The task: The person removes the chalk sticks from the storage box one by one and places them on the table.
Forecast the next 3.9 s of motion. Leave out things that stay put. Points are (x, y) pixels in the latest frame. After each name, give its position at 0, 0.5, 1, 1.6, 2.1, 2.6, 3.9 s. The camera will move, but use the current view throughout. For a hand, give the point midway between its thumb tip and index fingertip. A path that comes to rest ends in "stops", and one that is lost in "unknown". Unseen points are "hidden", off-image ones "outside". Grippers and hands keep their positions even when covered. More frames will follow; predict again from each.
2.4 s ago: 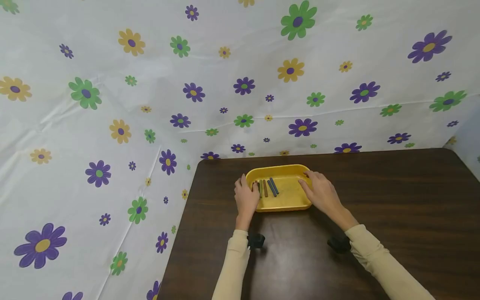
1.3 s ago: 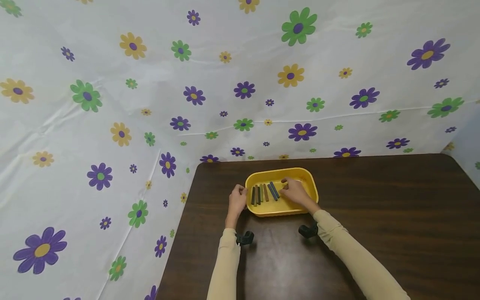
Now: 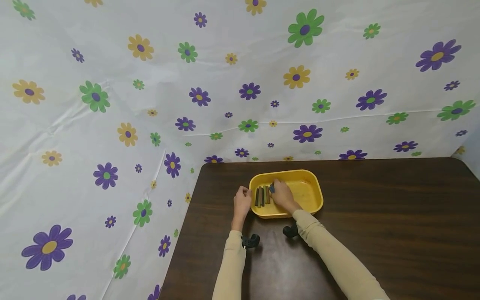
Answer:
blue chalk stick: (274, 189) (275, 185) (279, 180) (286, 173) (302, 168) (318, 168) (333, 189)
right hand: (272, 191) (273, 185) (276, 177) (283, 169) (301, 161) (318, 163) (333, 185)

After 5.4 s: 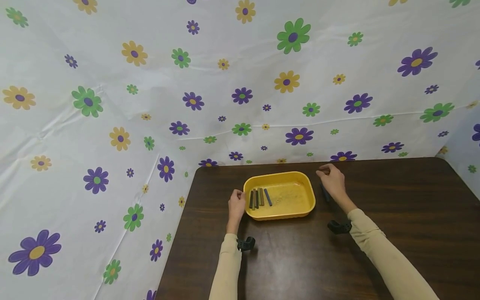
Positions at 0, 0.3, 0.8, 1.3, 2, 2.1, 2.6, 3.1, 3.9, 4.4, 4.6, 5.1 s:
right hand: (321, 170) (316, 169) (298, 177) (284, 186) (272, 192) (270, 192) (269, 193) (267, 195) (267, 194) (267, 194) (266, 194) (268, 189)

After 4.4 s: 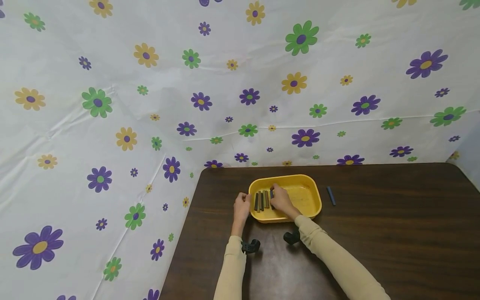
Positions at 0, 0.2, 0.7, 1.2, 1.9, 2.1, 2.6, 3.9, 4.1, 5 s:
blue chalk stick: (272, 194) (271, 194) (275, 193) (284, 189) (299, 184) (304, 184) (312, 185) (341, 194) (342, 195) (338, 197)
right hand: (272, 196) (272, 195) (274, 191) (284, 185) (301, 179) (306, 178) (314, 181) (343, 191) (344, 193) (339, 194)

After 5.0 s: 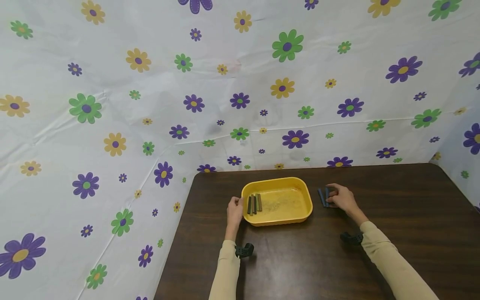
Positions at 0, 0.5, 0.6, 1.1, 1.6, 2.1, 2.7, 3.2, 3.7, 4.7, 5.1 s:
right hand: (329, 194) (328, 194) (328, 194) (331, 192) (328, 184) (312, 179) (292, 184) (282, 190) (276, 194) (269, 197) (264, 198)

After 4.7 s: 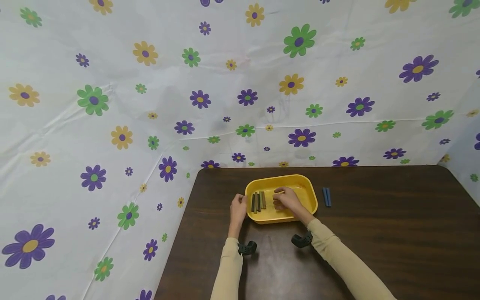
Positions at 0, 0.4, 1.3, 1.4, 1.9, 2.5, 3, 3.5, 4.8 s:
brown chalk stick: (263, 200) (263, 200) (262, 199) (261, 199) (260, 199) (265, 195) (276, 192) (284, 188) (319, 183)
right hand: (274, 196) (268, 196) (262, 198) (262, 198) (260, 199) (264, 193) (276, 188) (284, 184) (321, 179)

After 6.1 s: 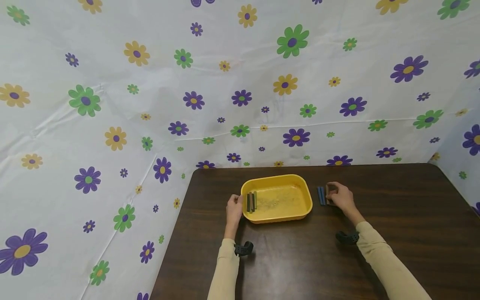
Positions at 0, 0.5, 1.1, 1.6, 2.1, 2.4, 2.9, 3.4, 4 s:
right hand: (330, 192) (332, 191) (329, 186) (322, 183) (311, 182) (306, 184) (296, 188) (288, 192) (276, 193)

